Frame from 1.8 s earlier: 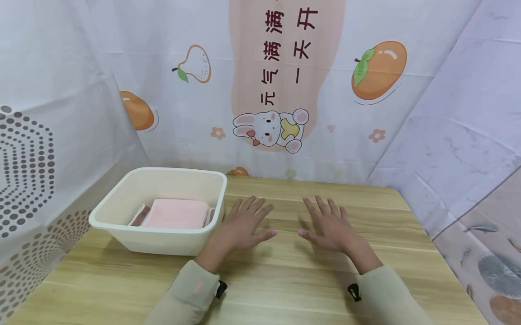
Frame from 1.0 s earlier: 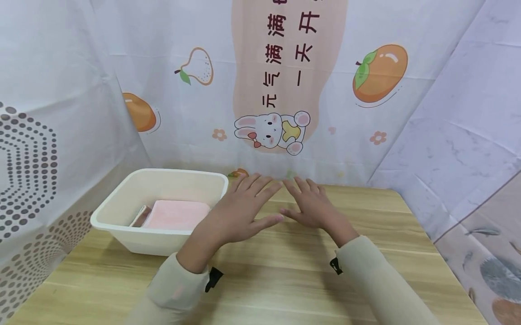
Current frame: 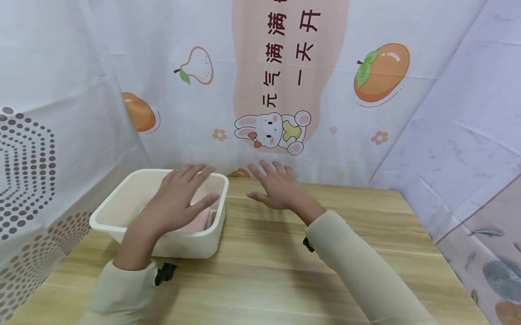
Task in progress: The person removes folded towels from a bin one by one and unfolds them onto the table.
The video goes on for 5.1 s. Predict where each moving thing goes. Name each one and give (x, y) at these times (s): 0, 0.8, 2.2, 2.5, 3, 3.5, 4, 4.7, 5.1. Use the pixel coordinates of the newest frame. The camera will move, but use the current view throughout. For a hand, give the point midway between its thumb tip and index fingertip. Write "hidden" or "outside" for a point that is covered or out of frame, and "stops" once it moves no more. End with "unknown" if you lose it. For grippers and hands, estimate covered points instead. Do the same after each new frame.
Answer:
left hand: (211, 182) (127, 174) (97, 201) (99, 204) unknown
right hand: (244, 180) (220, 178) (181, 191) (178, 195) (178, 202) (176, 205) stops

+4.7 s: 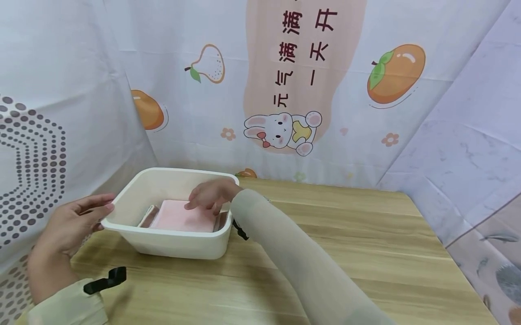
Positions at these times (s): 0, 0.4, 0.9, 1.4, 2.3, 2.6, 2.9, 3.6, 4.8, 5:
pink towel: (184, 218) (184, 218) (184, 218) (184, 218) (182, 216) (181, 214) (180, 212) (180, 206) (225, 153) (237, 150)
right hand: (182, 208) (185, 207) (184, 208) (188, 208) (186, 207) (186, 203) (182, 199) (177, 184) (220, 118) (232, 114)

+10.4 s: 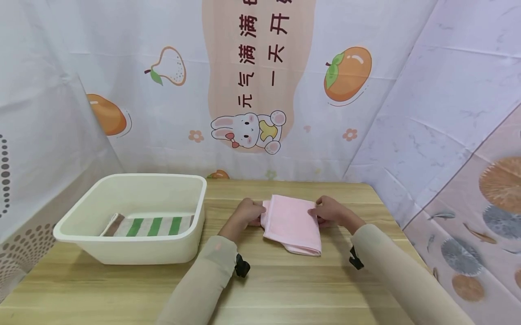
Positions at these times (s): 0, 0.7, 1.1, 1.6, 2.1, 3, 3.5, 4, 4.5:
pink towel: (292, 225) (295, 225) (291, 226) (288, 226) (273, 225) (268, 226) stops
left hand: (261, 212) (278, 211) (268, 222) (263, 226) (249, 223) (242, 226) stops
right hand: (311, 212) (309, 219) (309, 220) (306, 220) (291, 219) (267, 199) (250, 197) (245, 201) (252, 201)

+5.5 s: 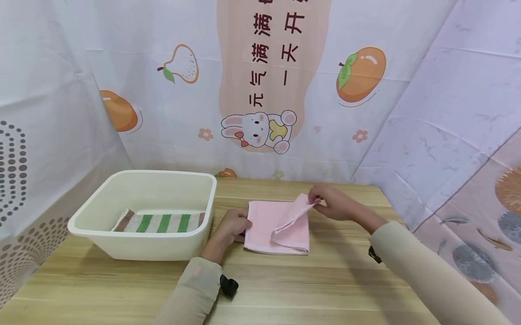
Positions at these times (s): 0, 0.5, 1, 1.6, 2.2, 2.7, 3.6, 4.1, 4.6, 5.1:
pink towel: (278, 227) (294, 226) (303, 232) (303, 231) (302, 230) (301, 233) (293, 246) stops
left hand: (250, 225) (250, 225) (249, 226) (247, 218) (274, 246) (266, 250) (246, 266) (235, 262) (237, 262) (236, 257)
right hand: (312, 207) (347, 210) (355, 215) (342, 225) (338, 250) (342, 253) (346, 270) (353, 270) (355, 267) (355, 264)

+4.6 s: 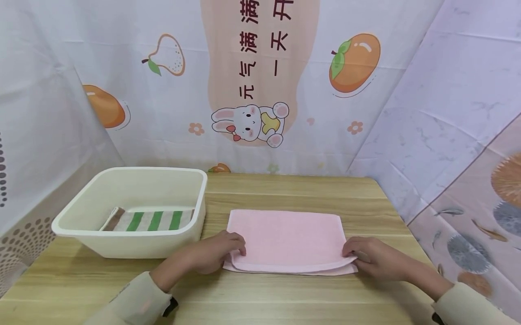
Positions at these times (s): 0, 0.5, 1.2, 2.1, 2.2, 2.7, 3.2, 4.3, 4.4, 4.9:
pink towel: (288, 241) (288, 241) (290, 237) (289, 220) stops
left hand: (228, 259) (228, 254) (232, 206) (236, 166) (236, 163) (238, 164) (237, 166) (243, 167) (245, 167) (261, 170)
right hand: (348, 262) (348, 258) (345, 218) (341, 171) (339, 169) (331, 169) (327, 170) (325, 172) (324, 171) (314, 175)

